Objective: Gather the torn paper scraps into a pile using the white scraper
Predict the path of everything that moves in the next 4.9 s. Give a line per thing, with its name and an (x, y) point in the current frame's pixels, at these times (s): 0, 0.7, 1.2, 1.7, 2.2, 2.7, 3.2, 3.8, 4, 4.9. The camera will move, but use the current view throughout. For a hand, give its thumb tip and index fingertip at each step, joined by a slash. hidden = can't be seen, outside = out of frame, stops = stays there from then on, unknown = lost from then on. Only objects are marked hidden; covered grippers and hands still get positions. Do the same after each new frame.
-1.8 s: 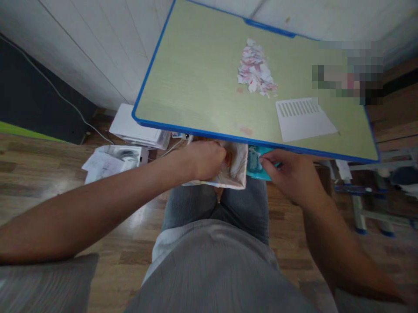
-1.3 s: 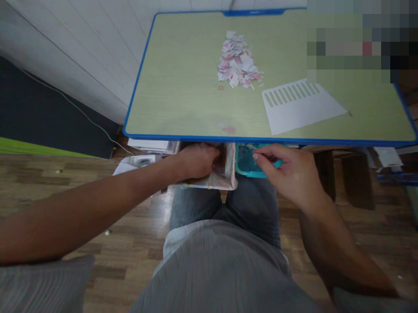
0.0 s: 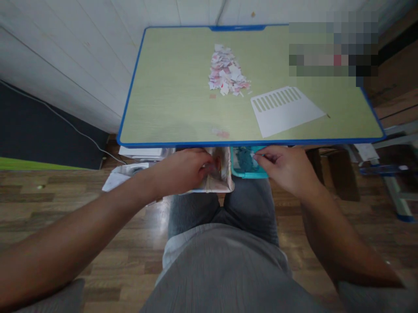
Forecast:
left hand: (208, 167)/(213, 171) (206, 166)/(200, 168) (198, 169)/(201, 176) (177, 166)/(182, 167) (179, 167)/(182, 168) (180, 163)/(184, 165) (183, 163)/(188, 162) (179, 167)/(185, 167) (178, 165)/(184, 167) (198, 167)/(201, 169)
right hand: (256, 157)/(255, 160) (251, 155)/(253, 163) (235, 155)/(227, 155) (214, 161)/(216, 166) (211, 160)/(215, 157) (214, 165)/(221, 166) (206, 167)/(208, 170) (205, 167)/(211, 167) (207, 165)/(209, 168) (205, 167)/(203, 168)

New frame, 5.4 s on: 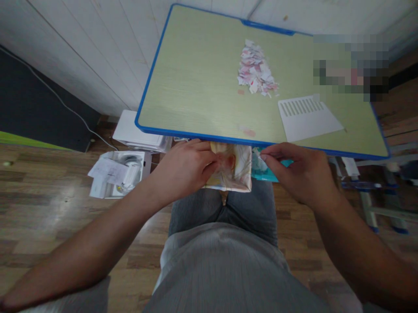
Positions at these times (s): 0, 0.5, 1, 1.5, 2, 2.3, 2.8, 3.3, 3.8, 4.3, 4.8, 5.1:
white slotted plastic scraper: (308, 118) (308, 118) (308, 118) (308, 118) (308, 118) (308, 118) (308, 118) (308, 118) (292, 118) (312, 132) (318, 76) (328, 81)
small white paper scrap: hidden hidden hidden hidden (225, 166) (262, 156) (269, 150) hidden hidden hidden hidden hidden
right hand: (264, 157)/(260, 158) (266, 160)/(260, 161) (269, 160)/(263, 162) (242, 160)/(234, 161) (232, 166)/(229, 171) (265, 158)/(262, 161) (274, 151)/(270, 155) (269, 155)/(266, 159) (280, 138)/(293, 115) (322, 140)/(322, 119) (353, 84)/(304, 102) (293, 106)/(286, 124)

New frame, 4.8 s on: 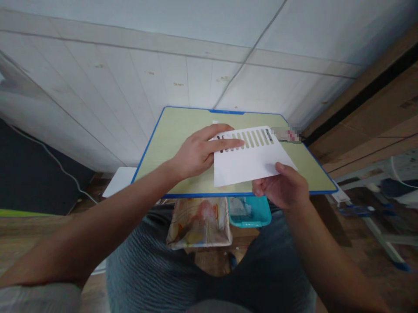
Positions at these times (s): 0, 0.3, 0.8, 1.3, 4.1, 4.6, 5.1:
white slotted plastic scraper: (251, 157) (261, 154) (269, 166) (265, 171) hidden (249, 160) (250, 160)
left hand: (224, 149)/(243, 146) (226, 136)/(243, 119) (210, 130)/(220, 117) (204, 129)/(215, 116) (204, 129)/(214, 121) stops
right hand: (269, 163)/(254, 167) (249, 168)/(250, 179) (257, 180)/(262, 181) (256, 187)/(265, 184) unknown

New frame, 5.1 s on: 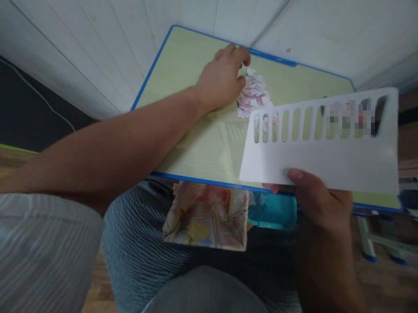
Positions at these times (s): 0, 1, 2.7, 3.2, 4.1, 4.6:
white slotted plastic scraper: (317, 145) (303, 144) (304, 145) (244, 106) (333, 108) (335, 79)
left hand: (229, 81)/(247, 68) (229, 81)/(247, 69) (220, 68)/(235, 54) (218, 60)/(226, 50) (218, 71)/(226, 59) (214, 74)/(221, 64)
right hand: (280, 170)/(281, 187) (270, 171)/(275, 189) (279, 161)/(282, 167) (222, 136)/(225, 159) (288, 135)/(285, 155) (313, 100)/(318, 102)

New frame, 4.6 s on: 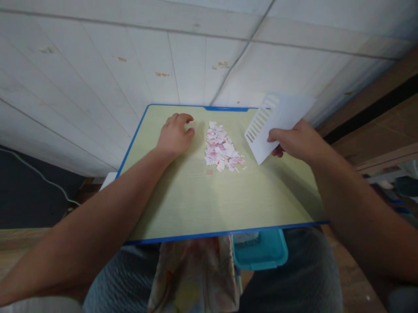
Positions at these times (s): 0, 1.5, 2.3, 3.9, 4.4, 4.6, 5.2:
white slotted plastic scraper: (276, 124) (210, 120) (238, 109) hidden (282, 132) (281, 132) (277, 134)
left hand: (189, 130)/(193, 122) (172, 124)/(175, 116) (175, 125)/(178, 118) (190, 124)/(192, 115) stops
right hand: (267, 139)/(271, 142) (205, 124)/(203, 130) (234, 120)/(231, 123) unknown

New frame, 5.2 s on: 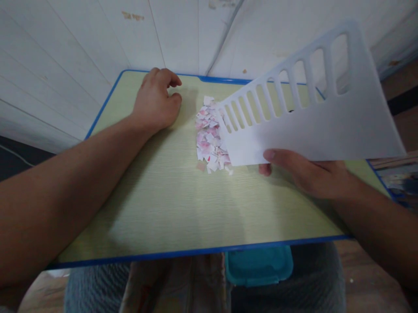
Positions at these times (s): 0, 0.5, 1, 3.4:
white slotted plastic scraper: (302, 113) (308, 114) (302, 120) (256, 119)
pile of torn pink and white paper scraps: (212, 137) (213, 136) (213, 135) (198, 124)
left hand: (177, 98)/(179, 87) (179, 97)/(180, 87) (175, 98)/(179, 86) (178, 99)/(189, 89)
right hand: (262, 154)/(275, 176) (272, 156)/(286, 175) (278, 165)/(294, 180) (226, 165)/(239, 183)

